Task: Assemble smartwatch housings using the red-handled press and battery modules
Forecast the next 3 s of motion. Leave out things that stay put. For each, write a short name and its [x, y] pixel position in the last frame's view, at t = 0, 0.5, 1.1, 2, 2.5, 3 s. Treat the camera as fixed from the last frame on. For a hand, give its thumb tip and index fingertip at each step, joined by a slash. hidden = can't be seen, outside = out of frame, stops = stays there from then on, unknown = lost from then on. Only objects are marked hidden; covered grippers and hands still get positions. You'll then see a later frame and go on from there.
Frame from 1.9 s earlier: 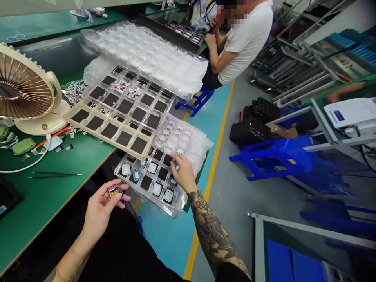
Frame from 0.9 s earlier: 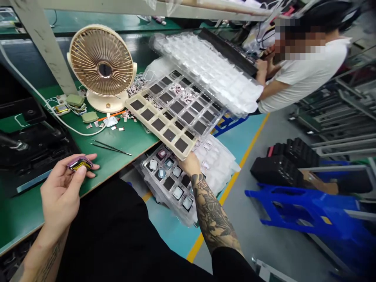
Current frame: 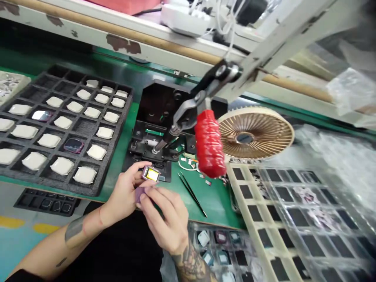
purple smartwatch housing with battery: [151, 174] [149, 174] [150, 174] [154, 186] [146, 176] [139, 176]
purple watch back cover: [141, 194] [142, 194] [151, 176] [154, 185] [146, 176] [139, 176]
red-handled press lever: [210, 144] [210, 144] [210, 144] [210, 144] [204, 141] outside
left hand: [154, 183]/[153, 166] [153, 181]/[150, 165] [150, 183]/[153, 167] [151, 189]/[159, 184] [149, 184]/[149, 172] [139, 183]/[141, 169]
right hand: [147, 200]/[142, 196] [149, 204]/[136, 195] [153, 184]/[150, 176] [158, 187]/[152, 183] [197, 167]/[214, 115] [157, 161]/[159, 147]

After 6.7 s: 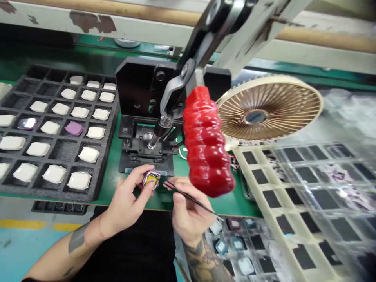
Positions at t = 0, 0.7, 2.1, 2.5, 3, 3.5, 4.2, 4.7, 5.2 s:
purple smartwatch housing with battery: [151, 180] [152, 180] [150, 180] [150, 179] [149, 182] [153, 183] [152, 188] [157, 189] [158, 189]
black tweezers: [191, 198] [190, 192] outside [214, 192] [185, 190] stops
tiny purple side button: hidden hidden hidden hidden hidden hidden hidden [199, 179] [172, 189]
left hand: [152, 183]/[154, 168] [152, 186]/[155, 169] [150, 180]/[148, 164] [150, 183]/[150, 165] [150, 185]/[148, 173] [151, 188]/[151, 174] [154, 191]/[158, 183] [156, 192]/[163, 188] [159, 193]/[163, 189]
right hand: [175, 192]/[174, 186] [177, 185]/[173, 182] [337, 181]/[306, 194] [205, 180]/[196, 172] [221, 178]/[216, 169] [201, 158]/[196, 156] [201, 155]/[196, 156] [200, 181]/[206, 173] [175, 191]/[180, 184]

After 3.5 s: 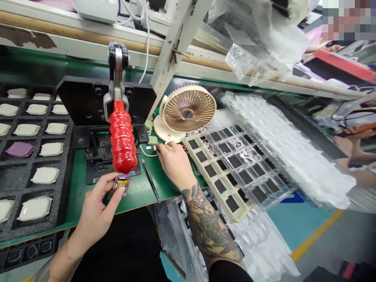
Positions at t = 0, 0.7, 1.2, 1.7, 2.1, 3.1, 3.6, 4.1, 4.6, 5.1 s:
purple smartwatch housing with battery: [122, 183] [122, 187] [125, 188] [127, 187] [120, 188] [118, 190] [119, 190] [116, 187] [114, 183] [123, 188]
tiny purple side button: hidden hidden [157, 169] [137, 183] [161, 165] hidden hidden hidden hidden hidden
tiny purple side button: hidden hidden hidden hidden hidden hidden hidden hidden [175, 176] [130, 183]
left hand: [121, 189]/[120, 176] [124, 190]/[127, 182] [126, 191]/[131, 186] [128, 191]/[131, 186] [124, 191]/[126, 182] [122, 192]/[119, 186] [127, 193]/[123, 177] unknown
right hand: [160, 151]/[157, 151] [160, 149]/[157, 151] [157, 169]/[161, 162] [140, 185]/[141, 177] [164, 170]/[158, 168] [169, 157]/[167, 155] [245, 154]/[239, 148] [248, 143]/[240, 141] [175, 178]/[175, 172] [134, 180]/[130, 181]

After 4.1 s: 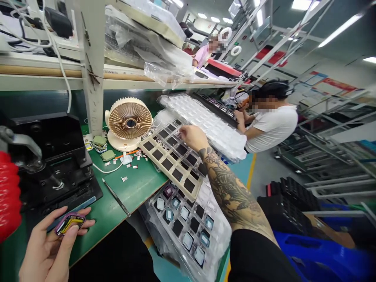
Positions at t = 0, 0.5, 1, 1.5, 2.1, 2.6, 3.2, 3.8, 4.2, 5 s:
purple smartwatch housing with battery: [68, 224] [62, 222] [78, 221] [76, 221] [67, 225] [66, 226] [68, 221] [67, 214] [70, 213] [66, 217]
purple watch back cover: [169, 190] [169, 190] [169, 190] [169, 190] [169, 190] [169, 190] [146, 199] [84, 224] [76, 228] [70, 217]
tiny purple side button: hidden [126, 185] [81, 214] [82, 215] hidden hidden hidden hidden hidden hidden
right hand: [184, 133]/[180, 132] [129, 186]/[122, 182] [87, 207]/[79, 212] [87, 211]/[80, 214] [73, 230]/[66, 218] [158, 217]/[154, 209] [171, 198]/[167, 191] [89, 226]/[64, 229] [80, 233]/[70, 233] [75, 223]/[59, 221]

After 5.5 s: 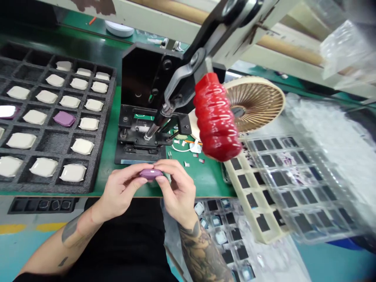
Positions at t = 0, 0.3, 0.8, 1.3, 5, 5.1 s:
purple smartwatch housing with battery: [150, 174] [147, 174] [142, 164] [145, 174] hidden hidden
purple smartwatch housing with battery: [7, 112] [7, 112] [7, 112] [7, 112] [138, 170] [152, 169]
purple watch back cover: [150, 173] [147, 174] [142, 164] [145, 174] hidden hidden
black tweezers: [173, 170] [173, 170] [173, 170] [173, 170] [186, 185] [198, 203]
left hand: [146, 177]/[153, 166] [144, 177]/[149, 168] [138, 163]/[140, 150] [151, 183]/[142, 166] [135, 183]/[130, 161] [153, 175]/[153, 159]
right hand: [157, 175]/[153, 170] [151, 178]/[150, 171] [198, 159]/[193, 121] unknown

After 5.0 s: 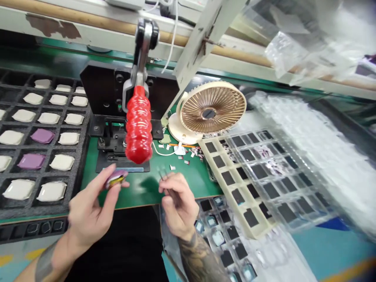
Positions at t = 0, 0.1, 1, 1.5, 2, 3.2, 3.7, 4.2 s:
purple smartwatch housing with battery: [117, 178] [131, 177] [125, 176] [117, 169] [139, 173] [165, 203] hidden hidden
black tweezers: [169, 188] [179, 205] [165, 183] [171, 179] [215, 207] [168, 177] stops
left hand: [116, 191]/[110, 170] [135, 181]/[135, 165] [135, 184]/[138, 165] [130, 174]/[130, 158] [122, 173]/[124, 161] [136, 186]/[129, 163] unknown
right hand: [168, 198]/[163, 186] [170, 199]/[161, 184] [152, 179]/[152, 177] [163, 176]/[164, 173] [218, 213]/[209, 211] [305, 173]/[296, 169] [275, 170]/[285, 172] [318, 172]/[306, 163]

